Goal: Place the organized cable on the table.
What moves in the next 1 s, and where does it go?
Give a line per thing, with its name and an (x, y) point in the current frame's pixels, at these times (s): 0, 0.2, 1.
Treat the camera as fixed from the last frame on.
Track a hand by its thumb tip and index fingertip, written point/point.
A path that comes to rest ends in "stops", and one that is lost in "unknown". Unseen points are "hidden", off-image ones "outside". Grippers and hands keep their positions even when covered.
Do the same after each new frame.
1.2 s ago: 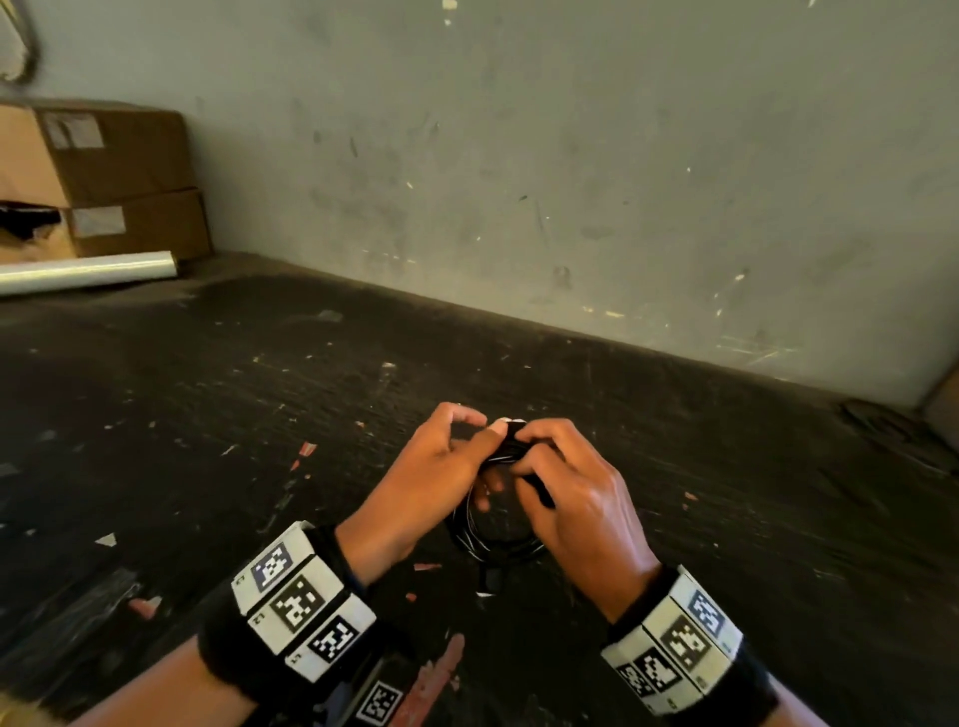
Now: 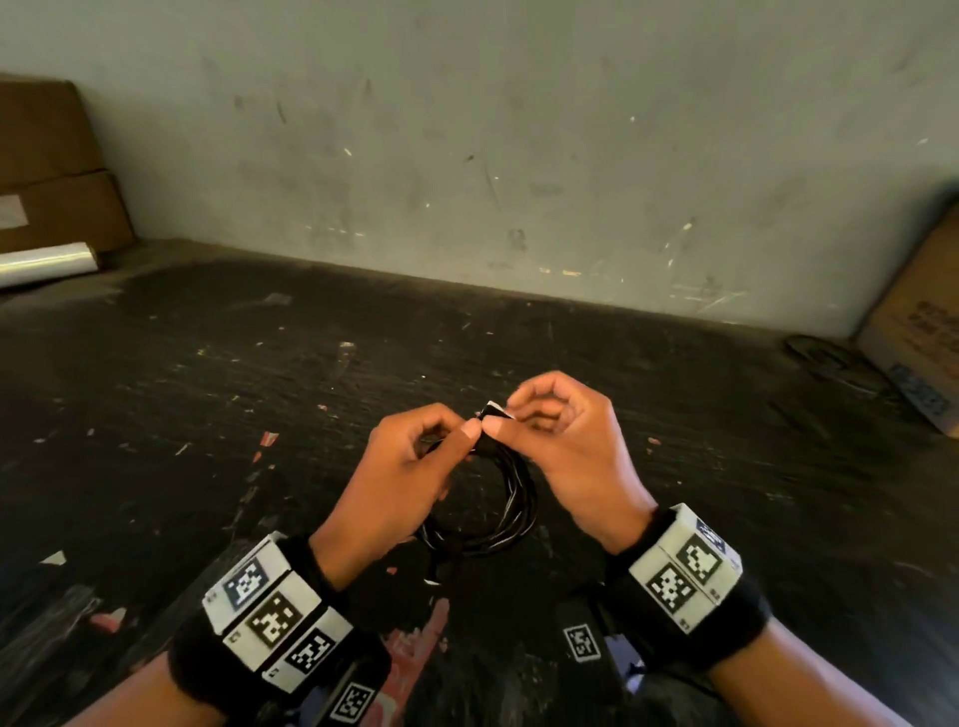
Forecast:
coiled black cable: (477, 492) (464, 495) (489, 587)
left hand: (474, 423)/(484, 446) (476, 432)/(482, 450) (441, 577)/(448, 568)
right hand: (487, 425)/(501, 402) (491, 434)/(513, 410) (537, 590)/(545, 580)

